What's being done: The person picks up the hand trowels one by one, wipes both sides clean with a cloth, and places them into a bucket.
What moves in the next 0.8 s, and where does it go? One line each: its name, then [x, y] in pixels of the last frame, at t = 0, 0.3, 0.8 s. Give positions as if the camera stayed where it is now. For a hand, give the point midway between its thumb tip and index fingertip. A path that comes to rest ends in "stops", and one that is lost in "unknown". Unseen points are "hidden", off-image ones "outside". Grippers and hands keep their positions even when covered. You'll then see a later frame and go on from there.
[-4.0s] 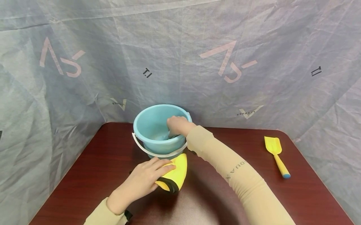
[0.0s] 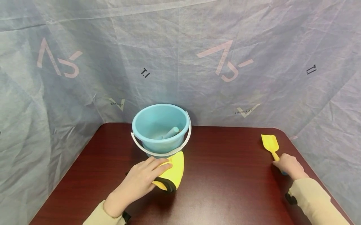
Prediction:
right hand: [279, 165] [281, 162] [283, 159]

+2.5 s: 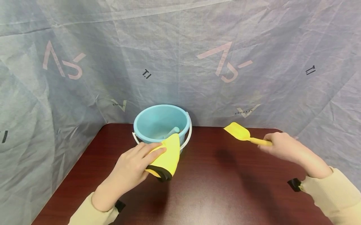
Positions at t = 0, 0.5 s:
yellow toy trowel: [248, 138] [235, 141]
left hand: [155, 156] [154, 148]
right hand: [264, 149] [253, 151]

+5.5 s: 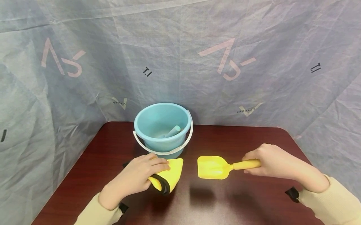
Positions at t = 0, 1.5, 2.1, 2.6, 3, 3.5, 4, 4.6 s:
yellow cloth with black trim: [168, 176] [199, 170] [208, 175] [208, 177] [204, 177] [197, 178] [190, 176] hidden
left hand: [158, 170] [190, 160] [200, 167] [200, 171] [196, 170] [190, 170] [181, 169] unknown
right hand: [247, 171] [240, 172] [239, 170] [240, 171] [241, 171] [244, 172] [245, 171] unknown

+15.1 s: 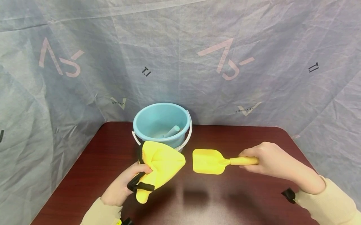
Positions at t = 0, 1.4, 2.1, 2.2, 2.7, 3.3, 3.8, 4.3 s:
yellow cloth with black trim: [159, 167] [183, 169] [189, 169] [189, 168] [188, 168] [183, 167] [178, 165] [172, 165]
left hand: [155, 170] [188, 168] [194, 168] [195, 167] [194, 167] [187, 167] [180, 167] [173, 167]

